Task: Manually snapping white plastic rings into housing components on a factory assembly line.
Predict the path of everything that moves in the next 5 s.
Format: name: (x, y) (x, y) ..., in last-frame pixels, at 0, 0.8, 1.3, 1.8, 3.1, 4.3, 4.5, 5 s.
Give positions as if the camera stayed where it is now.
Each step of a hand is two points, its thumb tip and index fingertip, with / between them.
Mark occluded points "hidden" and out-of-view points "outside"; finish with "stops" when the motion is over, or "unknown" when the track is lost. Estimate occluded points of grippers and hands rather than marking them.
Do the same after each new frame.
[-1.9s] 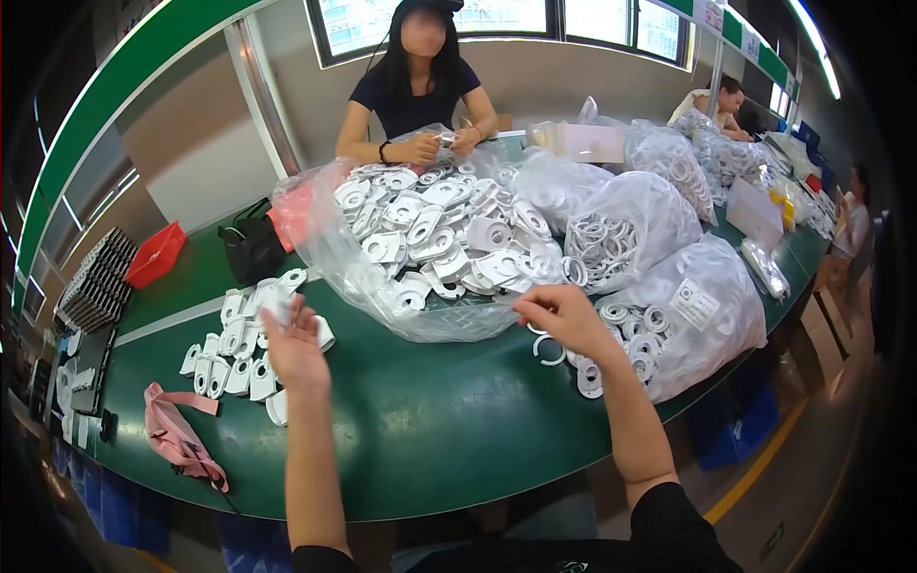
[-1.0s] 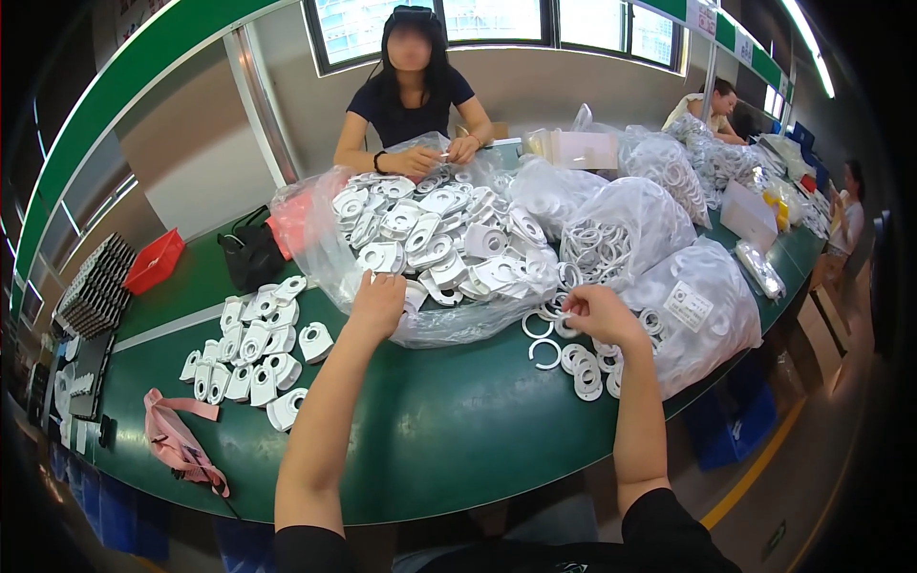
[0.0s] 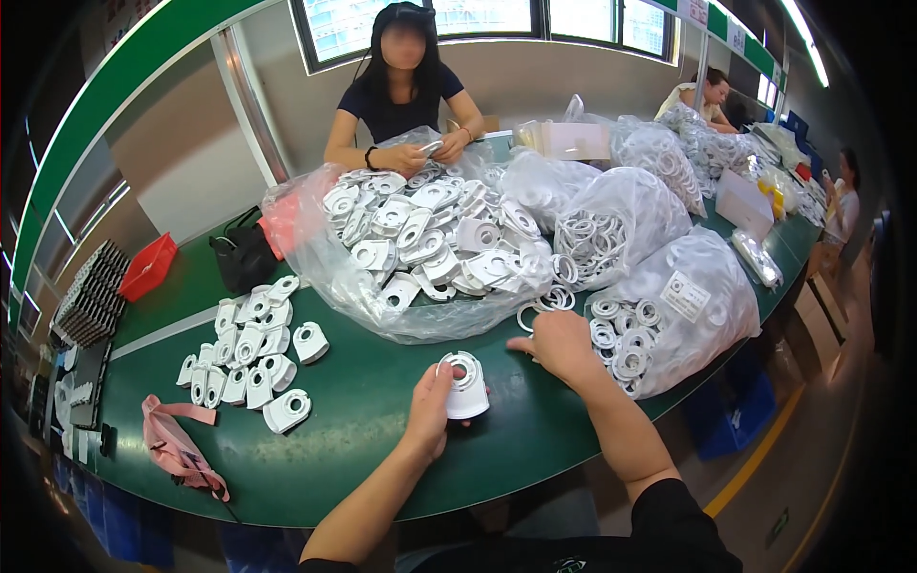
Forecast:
white plastic housing: (463, 385) (437, 366) (459, 374) (455, 378) (463, 398) (469, 398) (461, 375) (472, 372)
flat white plastic ring: (460, 370) (430, 355) (456, 363) (457, 365) (466, 385) (458, 393) (450, 366) (468, 360)
white split ring: hidden (493, 357) (462, 341) (454, 358) (468, 382) (461, 392) (452, 363) (468, 359)
left hand: (449, 365)/(467, 369) (438, 370)/(437, 349) (458, 391)/(464, 358) (445, 380)/(466, 357) (455, 375)/(458, 381) (446, 373)/(445, 389) (442, 362)/(445, 362) (469, 389)/(459, 378)
right hand: (511, 340)/(536, 338) (480, 366)/(505, 362) (490, 358)/(478, 347) (494, 366)/(476, 366) (466, 369)/(466, 366) (461, 378)/(460, 372) (463, 354)/(463, 351) (466, 368)/(488, 353)

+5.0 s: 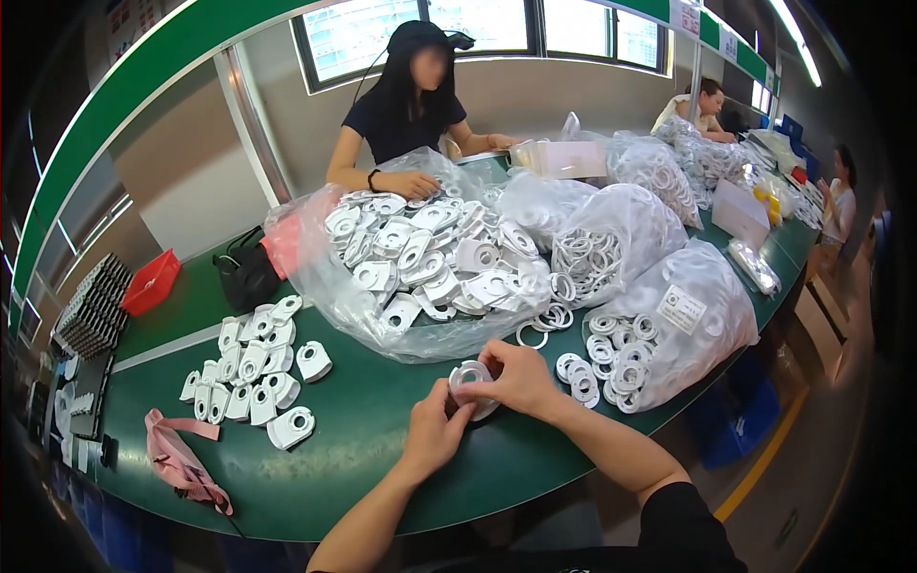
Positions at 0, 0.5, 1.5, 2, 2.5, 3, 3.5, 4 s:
white plastic housing: (474, 390) (276, 331) hidden hidden hidden hidden hidden hidden
white plastic housing: hidden (491, 285) (491, 285) (481, 289) (479, 267) (450, 398) (466, 407) (472, 403)
flat white plastic ring: (470, 378) (268, 328) hidden hidden hidden hidden hidden hidden
white split ring: (470, 377) (268, 327) hidden hidden hidden hidden hidden hidden
flat white plastic ring: hidden hidden (570, 352) (563, 289) (558, 276) (445, 386) (465, 394) (470, 390)
left hand: (471, 406)/(461, 396) (279, 349)/(277, 339) (473, 311)/(478, 289) (465, 300)/(459, 283) (494, 289)/(469, 254) (437, 381)/(455, 373) (463, 395)/(477, 392) (476, 409)/(478, 387)
right hand: (468, 386)/(489, 371) (540, 295)/(538, 286) (565, 349)/(563, 340) (572, 289)/(568, 286) (569, 277)/(570, 271) (485, 378)/(483, 367) (560, 313)/(553, 307) (542, 351)/(544, 339)

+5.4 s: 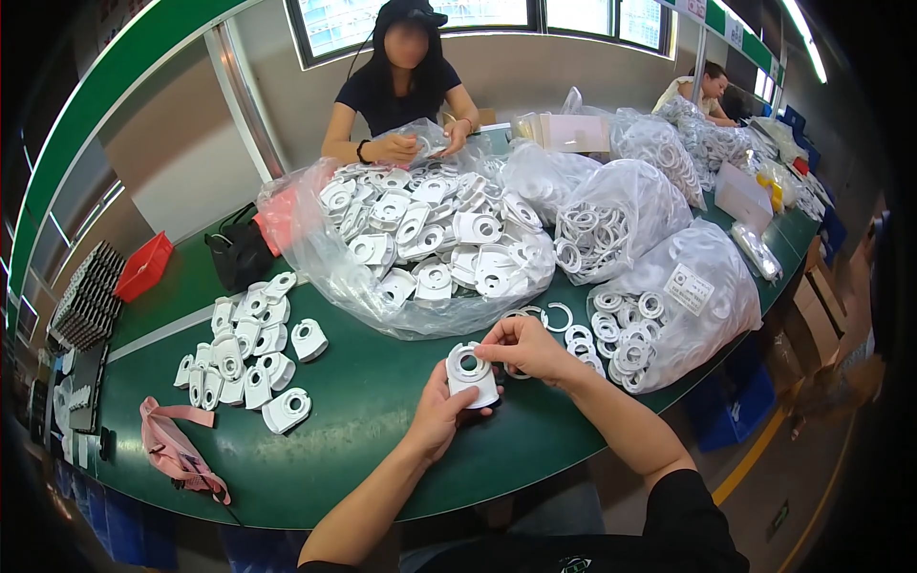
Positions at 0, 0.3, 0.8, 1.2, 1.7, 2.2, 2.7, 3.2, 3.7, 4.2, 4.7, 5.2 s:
white plastic housing: (471, 375) (466, 378) (473, 393) (473, 404) (476, 360) (476, 390) (472, 360) (467, 360) (335, 324) hidden hidden hidden
white plastic housing: (434, 281) (434, 281) (434, 281) (434, 281) (434, 281) (434, 281) (434, 281) (434, 281) (434, 281) (434, 281) (435, 277) (457, 359)
flat white plastic ring: (467, 362) (465, 364) (476, 378) (476, 390) (463, 356) (464, 387) (463, 350) (459, 347) (316, 323) hidden hidden hidden
white split ring: (466, 358) (465, 361) (474, 376) (476, 388) (463, 353) (464, 386) (461, 350) (459, 347) (316, 321) hidden hidden hidden
flat white plastic ring: (577, 337) (577, 337) (577, 337) (577, 337) (577, 337) (577, 337) (577, 337) (577, 337) (577, 337) (577, 337) (571, 335) (464, 343)
left hand: (479, 388)/(474, 355) (472, 380)/(471, 356) (474, 385)/(470, 371) (460, 376)/(457, 384) (453, 365)/(462, 360) (449, 367)/(446, 379) (478, 379)/(458, 356) (469, 377)/(456, 354) (335, 334)/(333, 328) (359, 292)/(360, 284) (446, 295)/(424, 270) (436, 352)/(461, 334)
right hand: (479, 352)/(488, 353) (476, 351)/(481, 349) (478, 360)/(473, 361) (470, 372)/(478, 370) (477, 342)/(468, 343) (468, 369)/(463, 367) (477, 337)/(475, 341) (474, 349)/(470, 334) (512, 308)/(509, 298) (580, 331)/(576, 320) (578, 333)/(575, 322) (486, 353)/(484, 344)

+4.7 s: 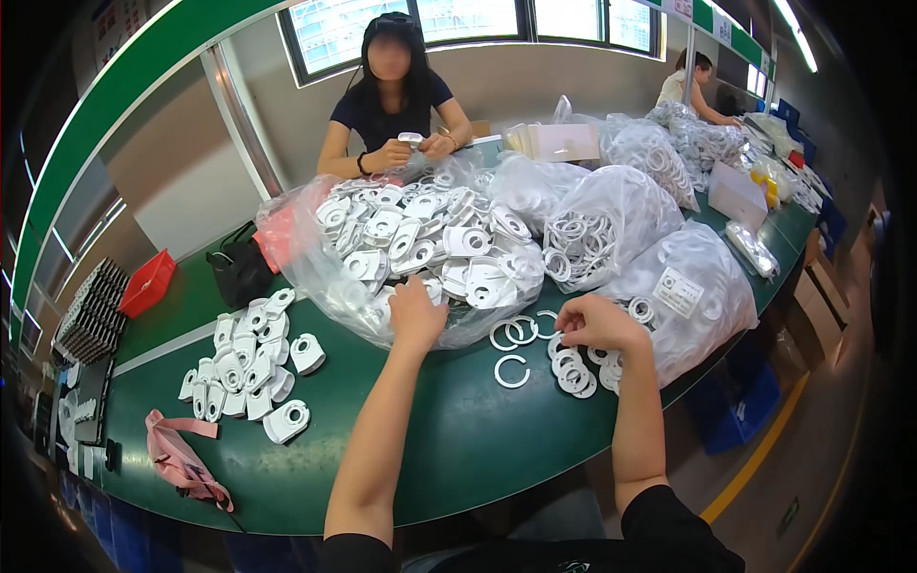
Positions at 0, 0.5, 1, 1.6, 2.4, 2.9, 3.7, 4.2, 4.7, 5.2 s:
white plastic housing: (427, 291) (445, 370) (436, 383) (469, 394) (471, 404) (474, 404) (469, 410) (465, 420) (472, 383) (472, 405)
flat white plastic ring: (560, 344) (448, 355) (429, 369) (469, 380) (473, 388) (476, 390) (471, 398) (469, 407) (460, 379) (458, 401)
white split ring: (512, 371) (512, 371) (512, 372) (472, 377) (474, 386) (477, 387) (473, 396) (470, 405) (460, 377) (459, 400)
left hand: (439, 308)/(417, 284) (426, 364)/(451, 346) (428, 367)/(444, 364) (474, 406)/(477, 375) (471, 404)/(478, 380) (479, 406)/(481, 382) (457, 388)/(462, 393) (454, 390)/(454, 402) (453, 380)/(460, 378) (445, 380)/(446, 392)
right hand: (570, 341)/(566, 330) (475, 363)/(472, 355) (509, 365)/(508, 354) (473, 373)/(469, 368) (472, 372)/(468, 364) (474, 372)/(471, 370) (471, 384)/(472, 381) (466, 386)/(471, 383) (467, 361)/(457, 360) (458, 380)/(457, 382)

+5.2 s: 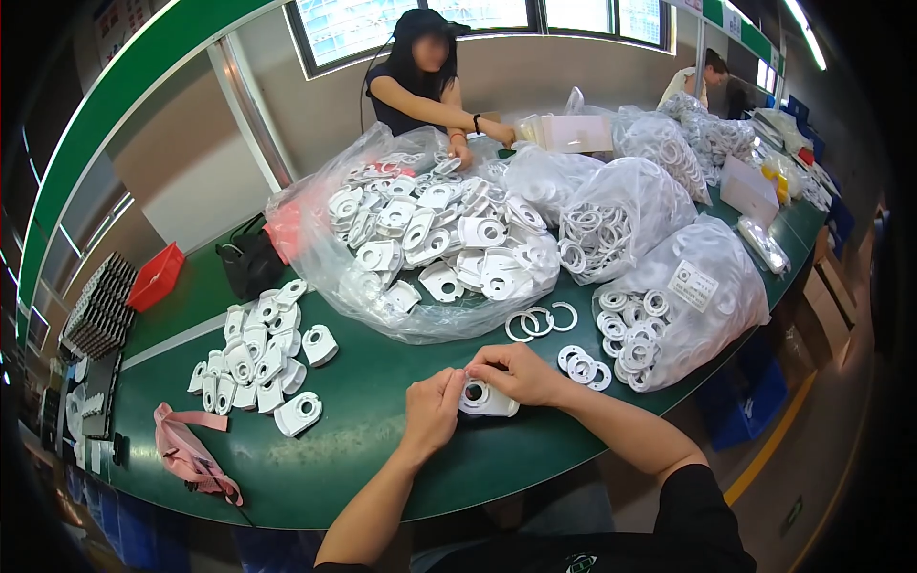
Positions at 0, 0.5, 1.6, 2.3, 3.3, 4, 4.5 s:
white plastic housing: (487, 397) (484, 369) (307, 329) hidden hidden hidden hidden
white plastic housing: hidden hidden (472, 269) (476, 269) (487, 389) (471, 383) (485, 386)
flat white plastic ring: (474, 393) (483, 355) (293, 326) hidden hidden hidden hidden
white split ring: (474, 391) (483, 353) (293, 325) hidden hidden hidden hidden
flat white plastic ring: (572, 358) (572, 358) hidden (573, 360) (480, 367) (466, 366) (482, 370)
white split ring: (520, 325) (520, 325) (520, 325) (520, 325) (520, 325) (535, 307) (523, 322)
left hand: (460, 371)/(460, 383) (498, 389)/(473, 364) (311, 340)/(328, 330) (487, 294)/(499, 284) (459, 358)/(501, 364) (472, 374)/(483, 367) (485, 380)/(492, 368)
right hand: (474, 371)/(472, 373) (477, 355)/(485, 351) (506, 321)/(496, 317) (572, 360)/(568, 342) (492, 371)/(488, 364) (544, 306)/(546, 304) (527, 303)/(519, 304)

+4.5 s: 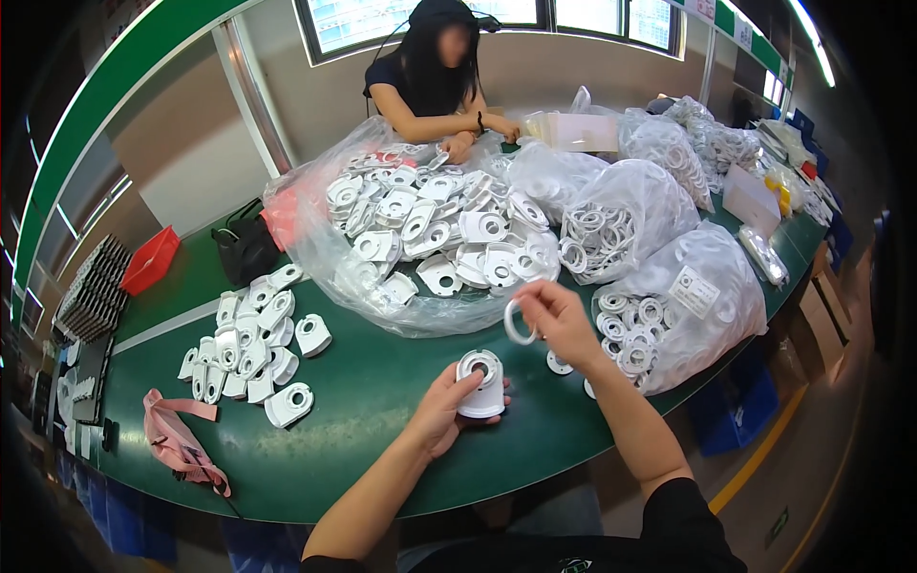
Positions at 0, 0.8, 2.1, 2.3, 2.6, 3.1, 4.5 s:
white plastic housing: (480, 384) (487, 385) (500, 374) (497, 383) (495, 389) (481, 361) hidden
flat white plastic ring: (479, 368) (487, 369) (485, 371) (484, 385) (480, 386) (480, 347) hidden
white split ring: (521, 321) (487, 366) (486, 369) (486, 382) (480, 385) (481, 345) hidden
left hand: (480, 378)/(488, 365) (487, 388)/(494, 366) (482, 364)/(495, 368) (478, 368)/(487, 378) (474, 369)/(476, 380) (485, 378)/(466, 351) (472, 267)/(466, 256)
right hand: (526, 301)/(518, 302) (484, 360)/(480, 352) (493, 348)/(481, 349) (491, 363)/(481, 363) (484, 365)/(480, 365) (485, 340)/(494, 339) (560, 353)/(552, 342)

